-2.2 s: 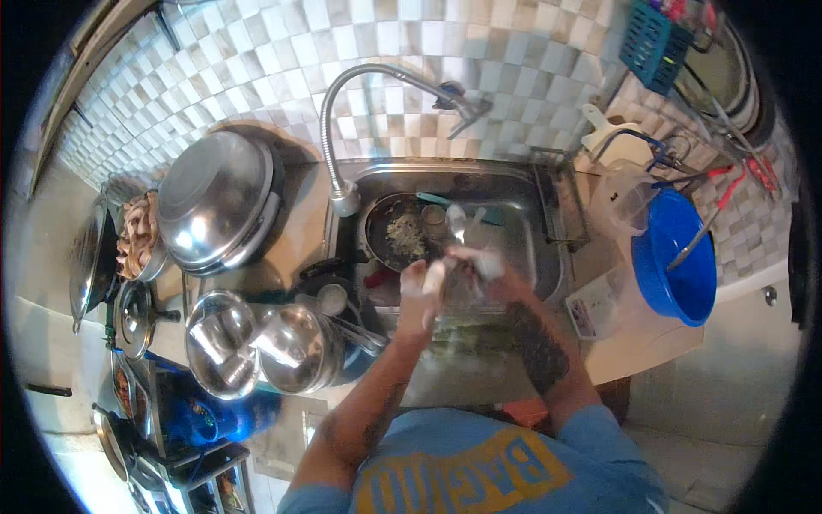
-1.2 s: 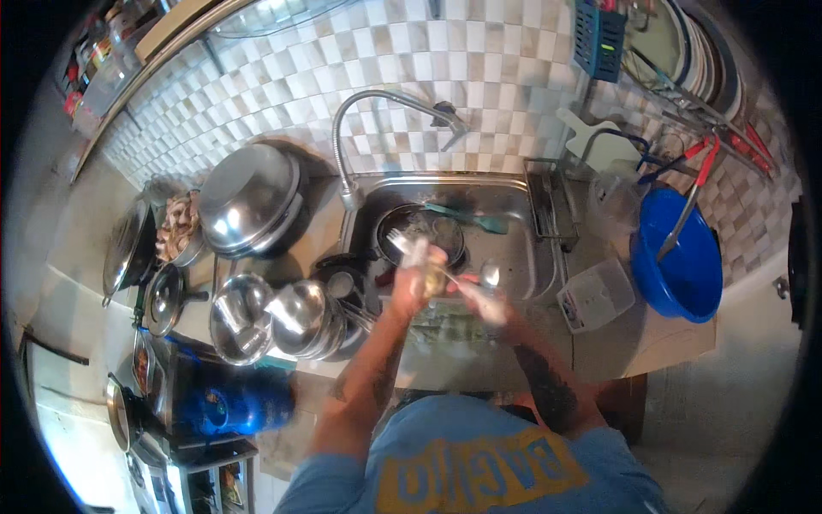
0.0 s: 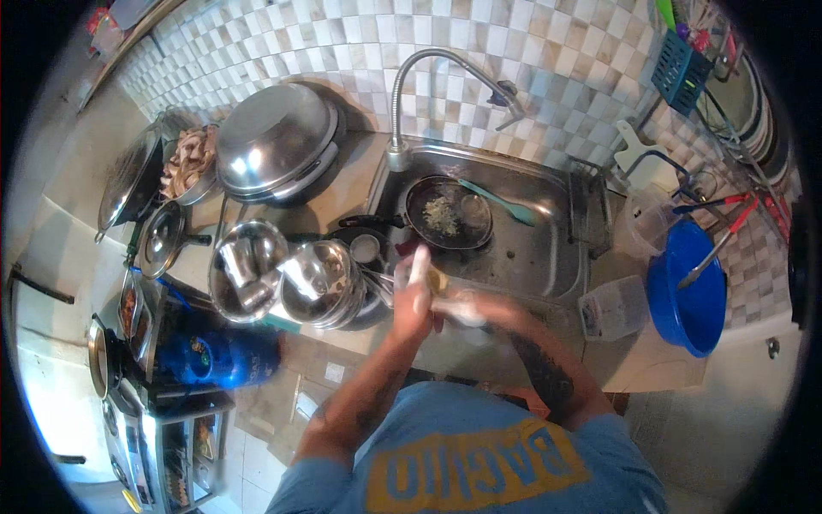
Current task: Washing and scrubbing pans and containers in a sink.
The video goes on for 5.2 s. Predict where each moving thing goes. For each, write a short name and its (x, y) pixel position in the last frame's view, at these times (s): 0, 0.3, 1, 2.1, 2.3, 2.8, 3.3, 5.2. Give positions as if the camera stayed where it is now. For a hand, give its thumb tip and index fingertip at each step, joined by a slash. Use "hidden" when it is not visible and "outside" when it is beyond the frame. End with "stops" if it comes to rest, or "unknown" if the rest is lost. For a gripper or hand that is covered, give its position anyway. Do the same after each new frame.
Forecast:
yellow sponge: (435, 279) (441, 270) (488, 283) (410, 326) (418, 308) (474, 223) (465, 251) (461, 274)
teal silicone spatula: (500, 202) (500, 202) (500, 202) (500, 202) (500, 202) (500, 202) (500, 202) (501, 231)
metal spoon: (414, 293) (467, 284) (466, 249) (375, 276) (375, 276) hidden hidden hidden
small round cup: (473, 208) (473, 208) (473, 208) (471, 213) (475, 218) (480, 231) (481, 229) (362, 249)
left hand: (425, 260)/(428, 268) (449, 224)/(447, 249) (483, 259)/(489, 259) (409, 309)/(405, 302) (416, 296)/(405, 284) (465, 224)/(475, 215) (462, 245)/(467, 243) (435, 268)/(447, 264)
right hand: (431, 298)/(441, 319) (471, 298)/(474, 303) (507, 268)/(505, 255) (472, 218)/(469, 214) (467, 223)/(464, 218) (477, 252)/(473, 240) (478, 229)/(475, 220) (487, 233)/(489, 220)

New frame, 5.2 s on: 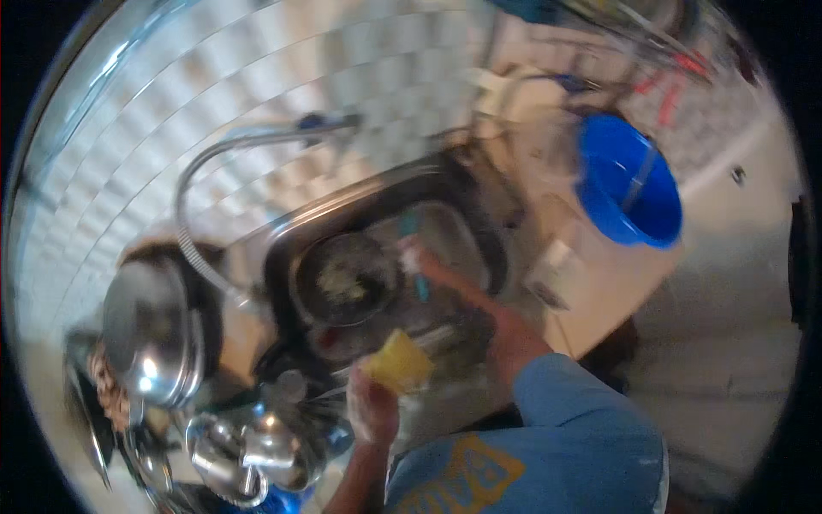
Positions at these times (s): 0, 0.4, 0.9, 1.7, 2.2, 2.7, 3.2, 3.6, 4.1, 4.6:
black frying pan: (344, 279) (344, 279) (344, 279) (344, 279) (344, 279) (344, 279) (352, 271) (360, 269) (373, 272) (426, 254)
yellow sponge: (398, 362) (466, 322) (540, 271) (374, 294) (401, 306) (387, 324) (213, 467) (245, 497) (279, 434) (336, 336)
teal silicone spatula: (415, 257) (463, 281) (530, 327) (410, 337) (407, 330) (347, 301) (208, 433) (241, 464) (263, 483) (263, 483)
left hand: (368, 378)/(378, 359) (558, 285)/(556, 278) (530, 276)/(523, 263) (332, 296)/(360, 280) (378, 300)/(392, 290) (382, 319)/(363, 315) (220, 465)/(208, 449) (255, 498)/(241, 486) (206, 498)/(198, 475) (353, 344)/(329, 335)
right hand: (404, 256)/(398, 242) (474, 304)/(459, 292) (516, 300)/(501, 301) (428, 343)/(414, 347) (418, 330)/(413, 343) (420, 295)/(402, 309) (317, 298)/(313, 303) (314, 303)/(315, 318) (365, 301)/(358, 306) (486, 307)/(491, 313)

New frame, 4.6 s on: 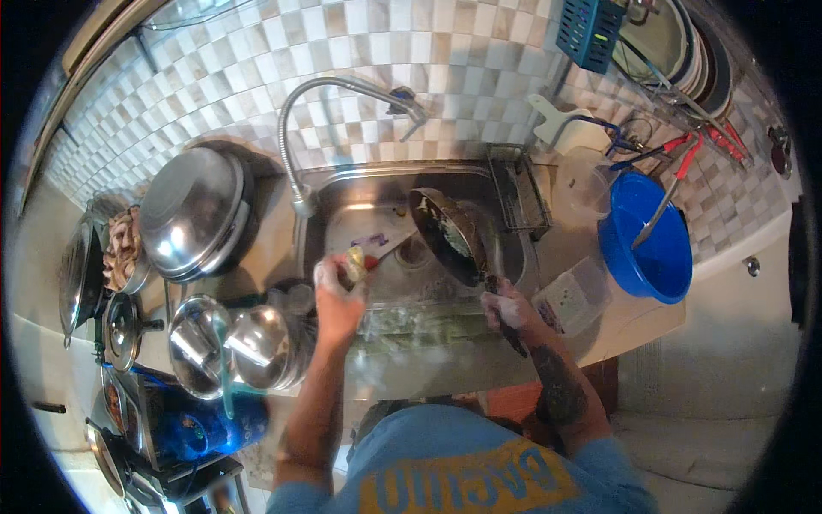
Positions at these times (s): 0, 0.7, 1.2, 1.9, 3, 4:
black frying pan: (447, 235) (430, 271) (418, 270) (437, 281) (438, 263) (434, 261)
yellow sponge: (355, 263) (419, 252) (527, 257) (560, 297) stops
dark scouring pad: hidden hidden hidden (502, 161) (427, 240) (424, 276)
left hand: (365, 277)/(349, 261) (414, 272)/(411, 258) (514, 277)/(518, 265) (509, 178)/(507, 173) (439, 266)/(439, 254) (422, 282)/(426, 270)
right hand: (485, 294)/(487, 301) (467, 330)/(471, 344) (452, 339)/(460, 353) (457, 345)/(472, 359) (458, 321)/(472, 338) (455, 327)/(464, 336)

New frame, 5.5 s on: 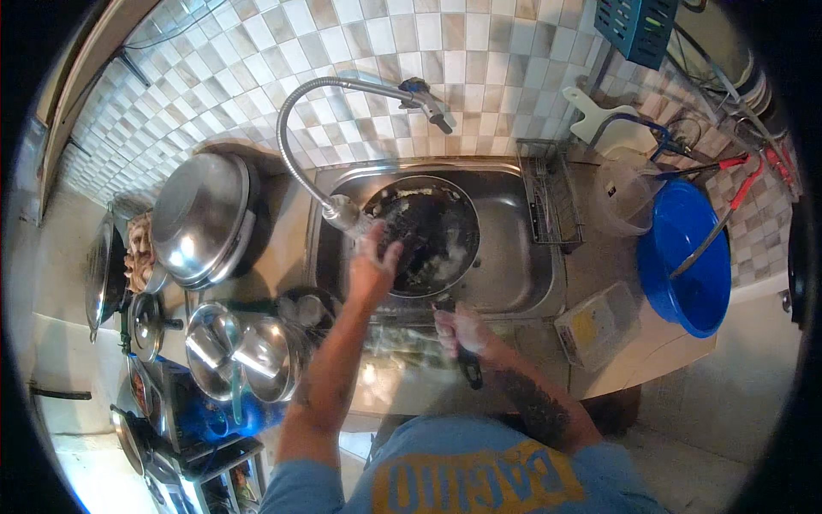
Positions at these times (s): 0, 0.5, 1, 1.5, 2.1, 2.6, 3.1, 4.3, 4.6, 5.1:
black frying pan: (419, 236) (376, 208) (380, 224) (401, 227) (404, 235) (415, 239) (416, 242) (413, 267) (421, 256) (431, 239)
dark scouring pad: (394, 240) (371, 218) (401, 230) (395, 235) (416, 235) (390, 234) (438, 258) (392, 216) (471, 256) (397, 212)
left hand: (393, 243)/(378, 229) (360, 220)/(361, 204) (399, 235)/(405, 228) (397, 244)/(400, 239) (417, 243)/(416, 240) (404, 249)/(404, 244) (428, 258)/(430, 250) (400, 219)/(398, 219) (470, 253)/(469, 250) (404, 218)/(398, 221)
right hand: (437, 313)/(445, 326) (393, 282)/(387, 300) (394, 303)/(408, 318) (421, 305)/(437, 317) (424, 305)/(439, 320) (432, 316)/(444, 325) (442, 312)/(445, 328) (425, 344)/(430, 348) (434, 346)/(435, 338) (472, 322)/(491, 291)

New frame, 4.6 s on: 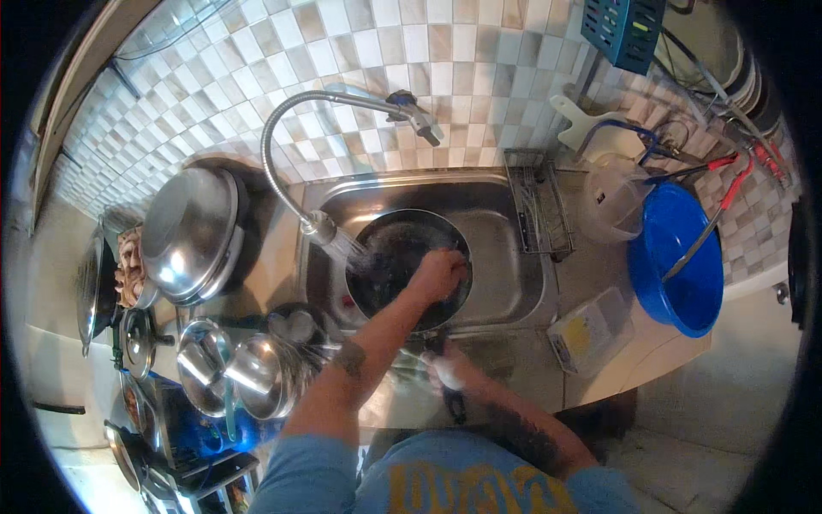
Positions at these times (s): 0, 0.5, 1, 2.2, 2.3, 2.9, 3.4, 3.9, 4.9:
black frying pan: (408, 270) (419, 252) (427, 228) (365, 257) (360, 257) (388, 243) (377, 254) (375, 257) (395, 252)
dark scouring pad: (459, 267) (373, 233) (349, 251) (304, 267) (300, 268) (334, 293) (325, 248) (357, 241) (369, 238)
left hand: (457, 265)/(457, 262) (390, 232)/(385, 235) (407, 220)/(402, 224) (354, 238)/(352, 236) (391, 241)/(389, 237) (387, 250)/(389, 245) (370, 238)/(371, 231) (398, 228)/(392, 220) (403, 244)/(406, 237)
right hand: (425, 359)/(426, 352) (462, 334)/(481, 302) (477, 315)/(492, 289) (404, 331)/(397, 331) (402, 334)/(401, 337) (413, 325)/(411, 329) (413, 331)/(429, 343) (412, 336)/(425, 345) (426, 325)/(444, 338)

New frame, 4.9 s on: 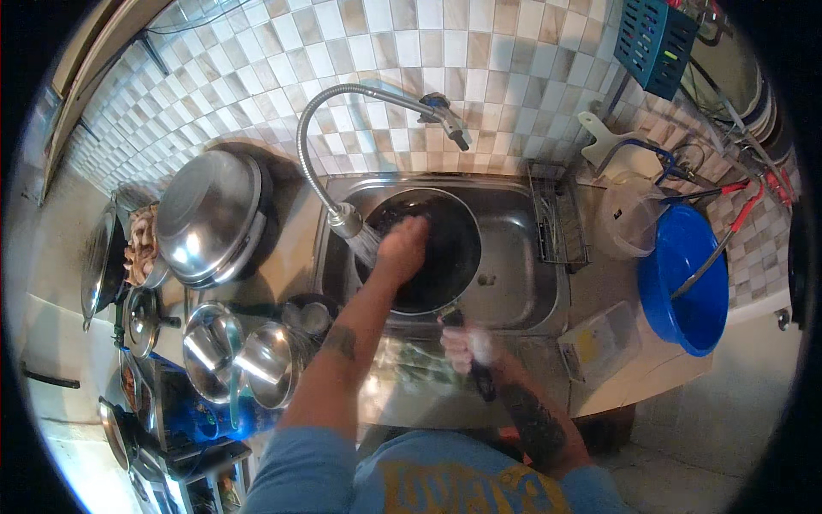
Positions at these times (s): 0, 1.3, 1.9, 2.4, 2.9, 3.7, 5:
black frying pan: (420, 251) (422, 252) (422, 249) (465, 207) (425, 217) (444, 209) (397, 242)
dark scouring pad: (420, 226) (397, 202) (356, 206) (405, 308) (405, 308) hidden hidden
red-handled knife: (355, 290) (355, 290) (355, 290) (408, 263) (388, 280) (398, 266) hidden
flexible faucet with spray head: (344, 220) (344, 220) (344, 220) (344, 220) (403, 213) (332, 220) (332, 220)
left hand: (427, 243)/(430, 237) (409, 217)/(410, 208) (426, 216)/(423, 208) (390, 270)/(390, 268) (408, 201)/(403, 199) (381, 260)/(379, 259) (393, 195)/(386, 190)
right hand: (445, 325)/(462, 339) (450, 332)/(460, 342) (455, 330)/(459, 336) (496, 284)/(497, 277) (466, 294)/(467, 282) (468, 290)/(471, 288) (419, 327)/(415, 322)

